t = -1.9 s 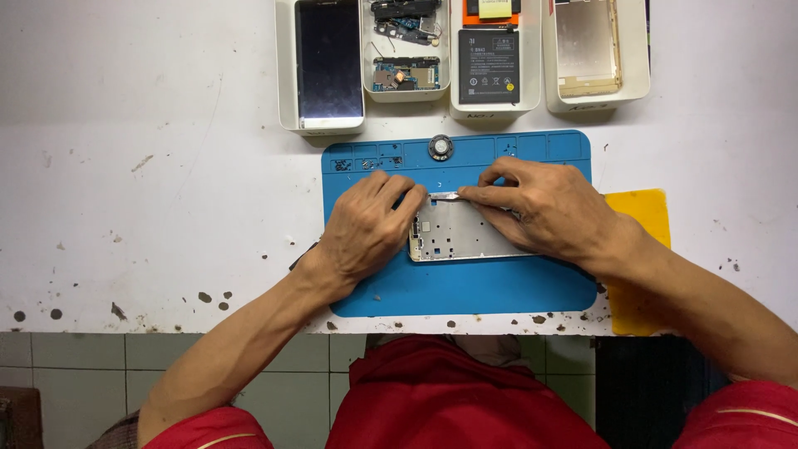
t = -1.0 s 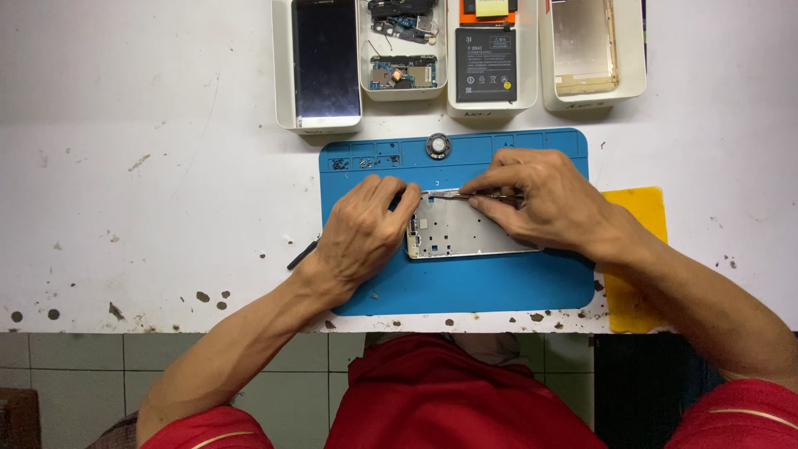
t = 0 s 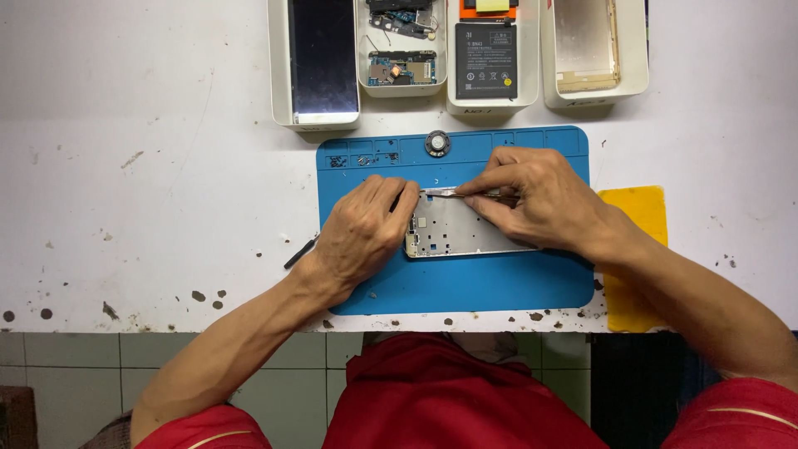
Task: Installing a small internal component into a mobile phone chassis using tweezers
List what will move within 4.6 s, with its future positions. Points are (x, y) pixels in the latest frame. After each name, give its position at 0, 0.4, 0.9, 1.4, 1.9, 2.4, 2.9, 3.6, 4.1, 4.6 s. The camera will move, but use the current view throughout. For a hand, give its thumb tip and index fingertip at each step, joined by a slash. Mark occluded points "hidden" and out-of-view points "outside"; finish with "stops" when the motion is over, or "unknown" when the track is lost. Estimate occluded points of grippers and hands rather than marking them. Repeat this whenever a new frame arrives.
left hand: (402, 188)/(405, 202) (401, 188)/(404, 202) (399, 189)/(404, 201) (402, 187)/(405, 202) (401, 187)/(403, 197) (414, 191)/(408, 186) stops

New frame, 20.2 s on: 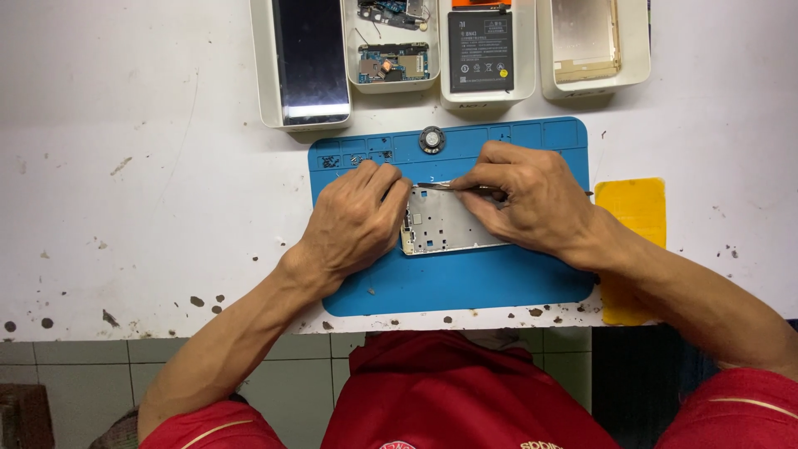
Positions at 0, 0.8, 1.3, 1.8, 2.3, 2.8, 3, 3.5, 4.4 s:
thin metal tweezers: (475, 188) (473, 189) (472, 190) (471, 191) (480, 190) (474, 189) (471, 190) (470, 189) (494, 173)
right hand: (462, 183)/(460, 187) (462, 186)/(458, 189) (459, 185)/(453, 192) (456, 185)/(453, 191) (465, 187)/(460, 187) (460, 188)/(454, 188) (457, 187)/(452, 189) (456, 189)/(452, 191) (476, 177)/(470, 170)

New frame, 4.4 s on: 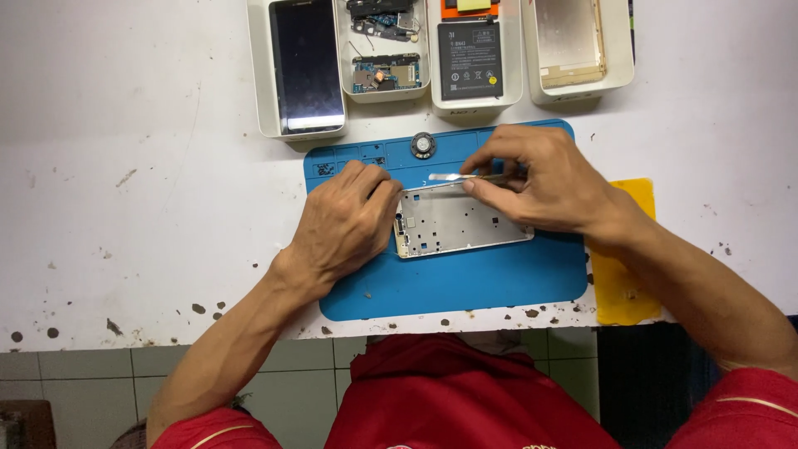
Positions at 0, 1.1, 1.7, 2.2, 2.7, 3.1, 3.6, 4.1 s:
silver phone chassis: (464, 218) (450, 208) (452, 210) (454, 221) (457, 224) stops
thin metal tweezers: (486, 176) (509, 181) (519, 185) (525, 179) stops
left hand: (394, 183)/(390, 197) (368, 162)/(375, 159) (379, 207)/(386, 195) (402, 196)/(407, 167) (402, 189)/(404, 189) (399, 189)/(398, 194) (394, 190)/(392, 194) (393, 190)/(389, 198)
right hand: (468, 180)/(463, 173) (467, 222)/(478, 167) (492, 221)/(482, 174) (502, 206)/(482, 178) stops

